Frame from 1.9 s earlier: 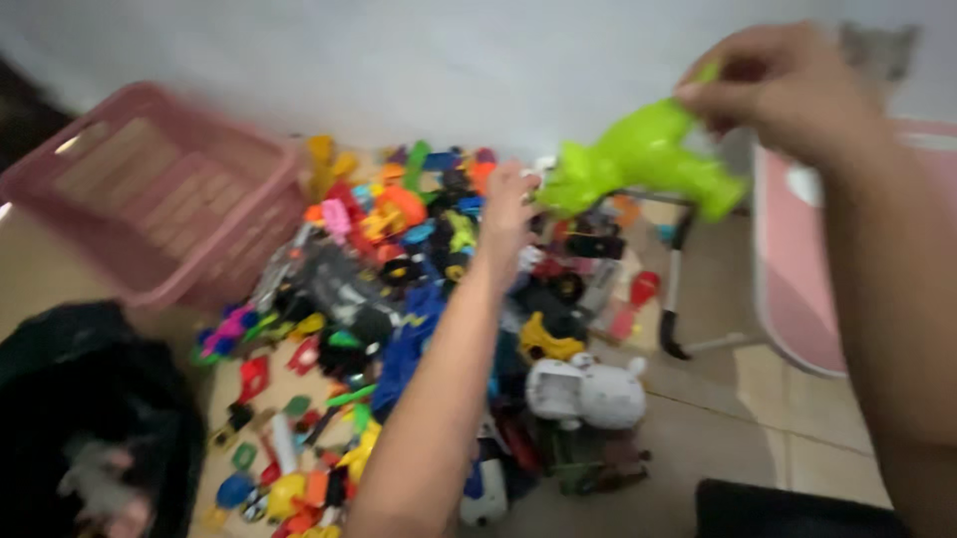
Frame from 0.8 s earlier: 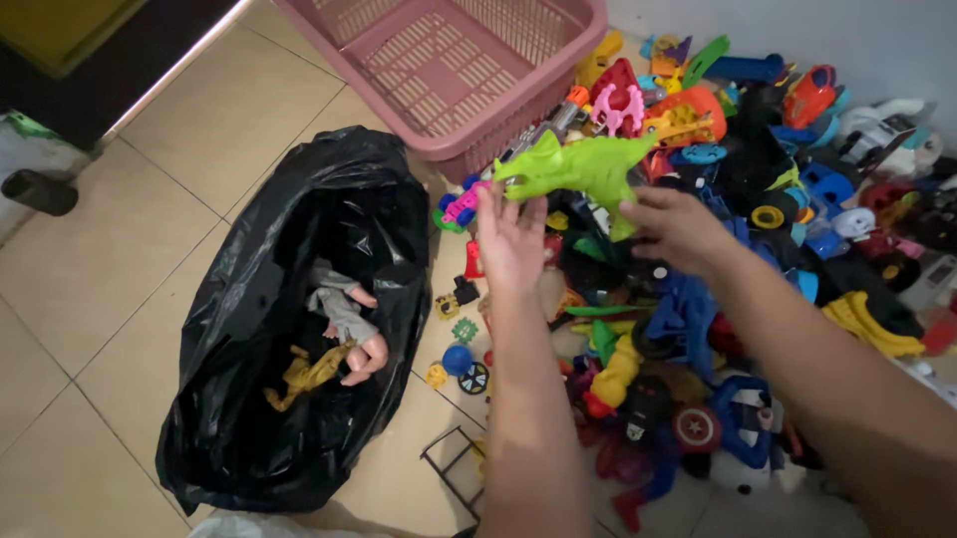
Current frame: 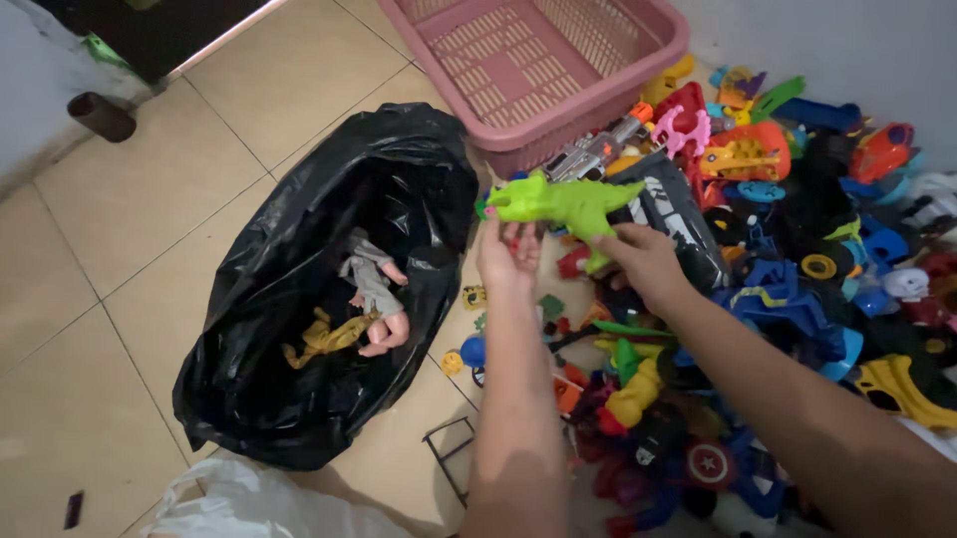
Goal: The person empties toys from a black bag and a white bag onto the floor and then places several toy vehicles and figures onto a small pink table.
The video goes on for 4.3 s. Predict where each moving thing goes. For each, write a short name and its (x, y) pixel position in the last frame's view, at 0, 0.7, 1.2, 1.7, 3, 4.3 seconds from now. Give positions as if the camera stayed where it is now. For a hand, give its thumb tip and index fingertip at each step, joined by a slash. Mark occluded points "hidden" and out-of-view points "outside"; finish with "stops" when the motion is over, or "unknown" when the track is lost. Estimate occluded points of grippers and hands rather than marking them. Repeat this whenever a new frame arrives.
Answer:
lime green toy dinosaur: (568, 203) (564, 182) (565, 185) (586, 114) (485, 68) (485, 68)
large black toy sports car: (673, 221) (673, 221) (673, 221) (673, 221) (652, 196) (894, 139)
left hand: (490, 212)/(502, 209) (466, 234)/(472, 236) (480, 231)/(485, 231) (487, 201)/(494, 195) (599, 223)/(605, 222) (695, 232)/(693, 182)
right hand: (599, 241)/(595, 240) (582, 238)/(583, 215) (586, 241)/(578, 221) (597, 164)/(592, 165) (656, 239)/(690, 196) (856, 176)/(814, 169)

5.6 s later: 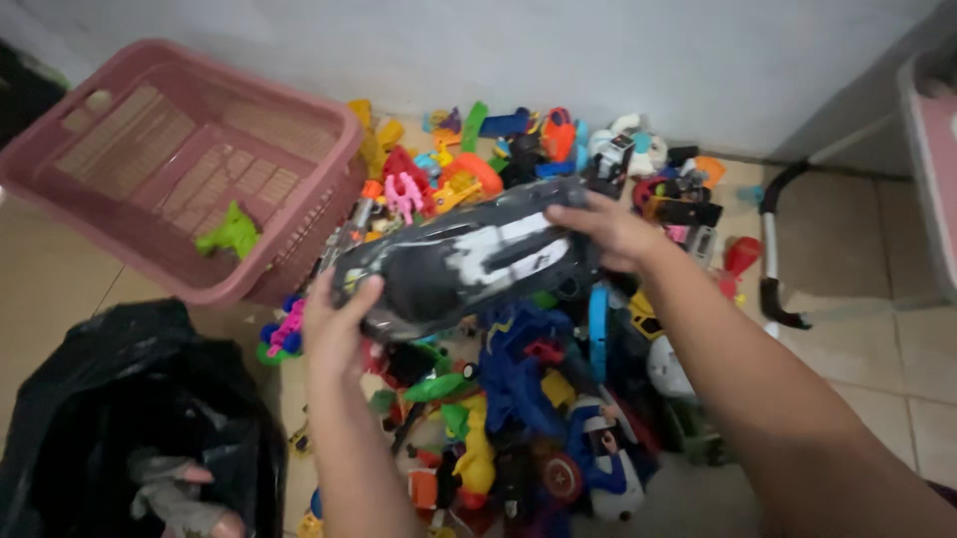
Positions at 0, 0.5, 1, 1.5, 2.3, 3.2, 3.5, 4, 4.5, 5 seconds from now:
large black toy sports car: (464, 260) outside outside outside outside hidden hidden hidden hidden hidden
lime green and black toy truck: hidden hidden hidden hidden hidden (533, 173) (538, 186) (505, 228) (479, 263) (496, 277)
left hand: (377, 285)/(359, 265) (488, 161)/(491, 146) outside outside (859, 195)/(857, 146) (471, 258)/(456, 245) (467, 265)/(455, 253) (493, 237)/(457, 194) (414, 240)/(449, 242) (507, 297)/(488, 256)
right hand: (553, 214)/(542, 205) outside outside outside (885, 165)/(923, 99) (546, 216)/(547, 178) (574, 177)/(567, 167) (513, 225)/(493, 247) (505, 227)/(476, 238) (510, 225)/(473, 241)

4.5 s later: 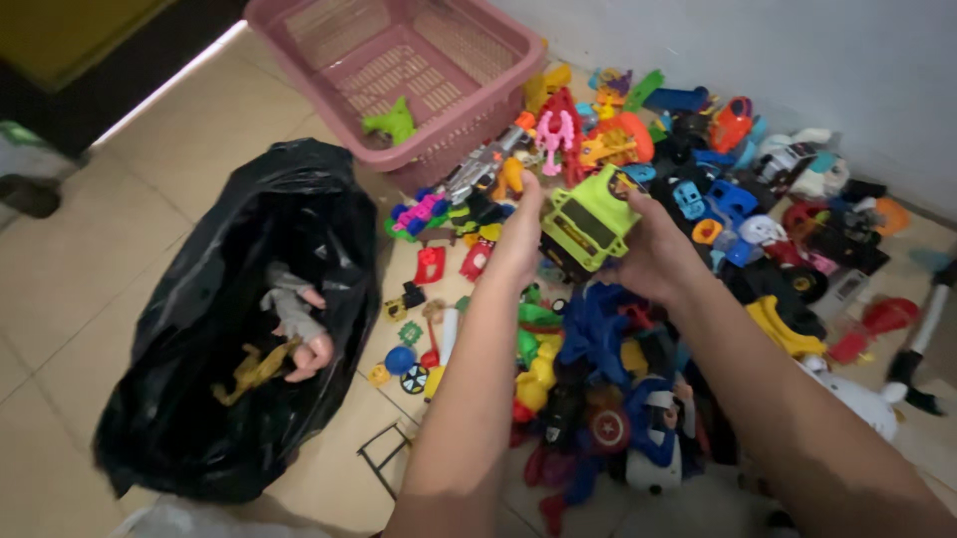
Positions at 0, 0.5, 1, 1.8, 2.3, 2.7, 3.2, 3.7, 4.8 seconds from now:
lime green and black toy truck: (589, 221) (600, 241) (646, 205) (560, 225) (544, 229) (526, 247) (541, 245) (595, 233) (557, 230)
left hand: (533, 175)/(565, 190) (605, 264)/(603, 216) (579, 264)/(544, 204) (522, 231)/(535, 223) (499, 226)/(527, 227) (481, 236)/(511, 245) (489, 242)/(517, 250) (541, 225)/(560, 225) (495, 236)/(471, 215)
right hand: (634, 192)/(597, 194) (637, 194)/(591, 197) (694, 198)/(688, 131) (610, 213)/(597, 191) (589, 215)/(584, 202) (558, 220)/(522, 227) (583, 213)/(541, 224) (631, 206)/(595, 215) (585, 220)/(568, 219)

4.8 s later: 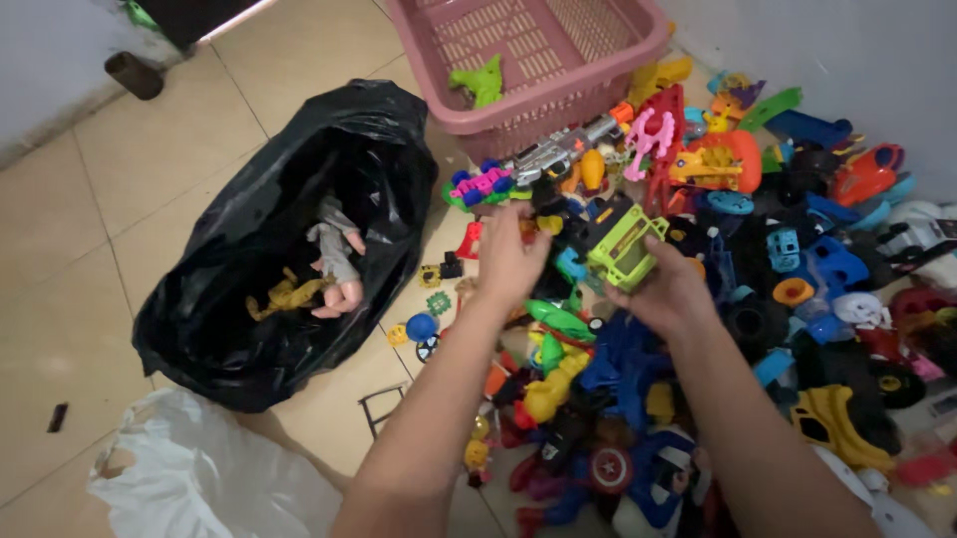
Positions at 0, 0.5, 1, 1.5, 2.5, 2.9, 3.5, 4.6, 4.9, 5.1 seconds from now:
lime green and black toy truck: (619, 242) (611, 148) (560, 72) (499, 134) stops
blue toy motorcycle: (628, 366) (628, 366) (628, 366) (628, 366) (645, 351) (719, 293) (501, 278) (634, 238) (627, 249) (626, 243)
pink plastic basket: (526, 48) (507, 48) (493, 57) (518, 57) (506, 63) stops
left hand: (550, 235)/(529, 206) (509, 167)/(492, 111) (514, 173)/(507, 148) (504, 176)/(500, 154) (592, 279)/(574, 241) (660, 293)/(652, 271) (490, 250)/(530, 218) (489, 211)/(522, 200) (505, 209)/(520, 198) (501, 210)/(520, 199)
right hand: (652, 238)/(632, 231) (646, 153)/(628, 155) (563, 96)/(600, 71) (533, 143)/(529, 128) (678, 339)/(686, 292) (711, 252)/(717, 188) (559, 383)/(535, 309) (731, 275)/(701, 233) (712, 289)/(691, 243) (710, 267)/(697, 231)

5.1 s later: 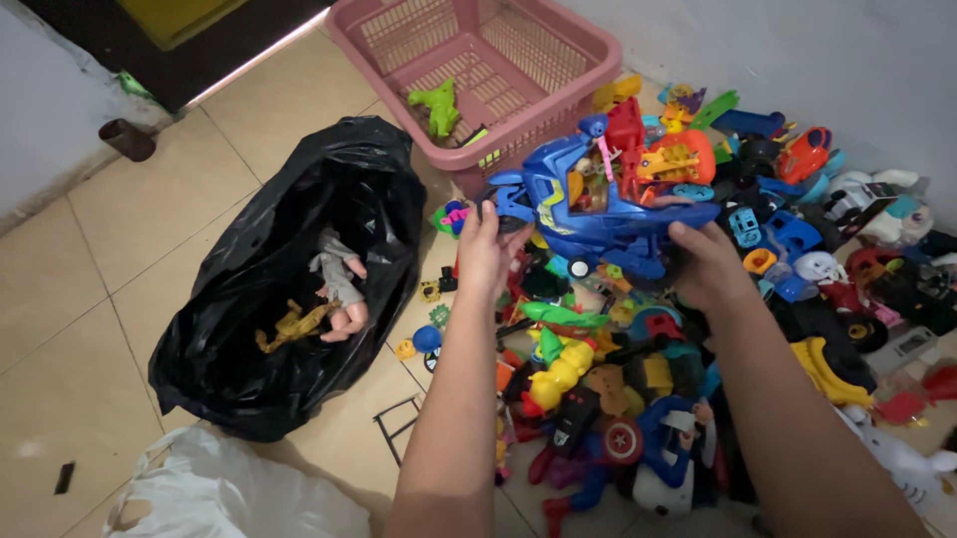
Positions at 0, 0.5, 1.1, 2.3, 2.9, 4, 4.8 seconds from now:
blue toy motorcycle: (595, 209) (602, 211) (592, 226) (810, 105) outside outside outside
left hand: (486, 203)/(502, 192) (490, 202)/(499, 185) (497, 204)/(502, 198) (716, 186)/(682, 142) outside outside outside
right hand: (674, 230)/(660, 201) (670, 255)/(677, 196) (657, 279)/(674, 247) (794, 229)/(853, 207) outside outside unknown

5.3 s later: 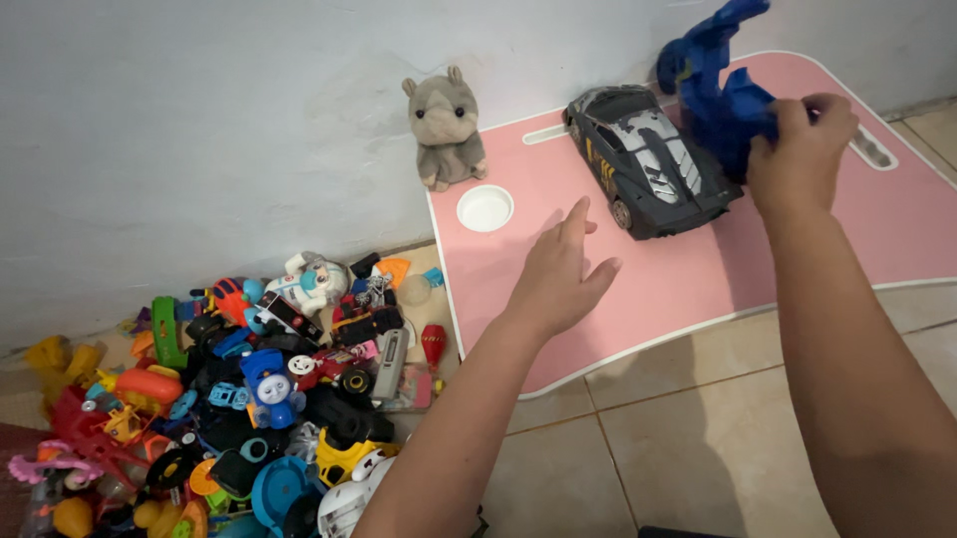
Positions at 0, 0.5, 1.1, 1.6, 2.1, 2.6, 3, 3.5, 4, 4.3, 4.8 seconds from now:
blue toy motorcycle: (721, 93) (726, 93) (662, 68) (561, 141) (560, 139) (557, 144) (540, 164) hidden hidden hidden hidden
blue toy truck with big black wheels: hidden hidden hidden hidden hidden hidden hidden (275, 408) (266, 408) (223, 400) (54, 407)
left hand: (615, 266)/(581, 201) (616, 266)/(582, 202) (571, 235)/(529, 177) (567, 243)/(524, 182) (577, 242)/(534, 186) (570, 248)/(522, 187) (379, 308)/(340, 256) (172, 445)/(116, 423) (153, 455)/(114, 433) (163, 438)/(172, 429) (105, 465)/(152, 444)
right hand: (763, 148)/(770, 127) (756, 152)/(786, 113) (690, 113)/(727, 76) (569, 199)/(586, 164) (570, 203)/(593, 161) (563, 204)/(603, 137) (395, 288)/(386, 247) (275, 401)/(277, 372) (302, 424)/(274, 389) (254, 387)/(239, 351) (125, 348)/(98, 342)

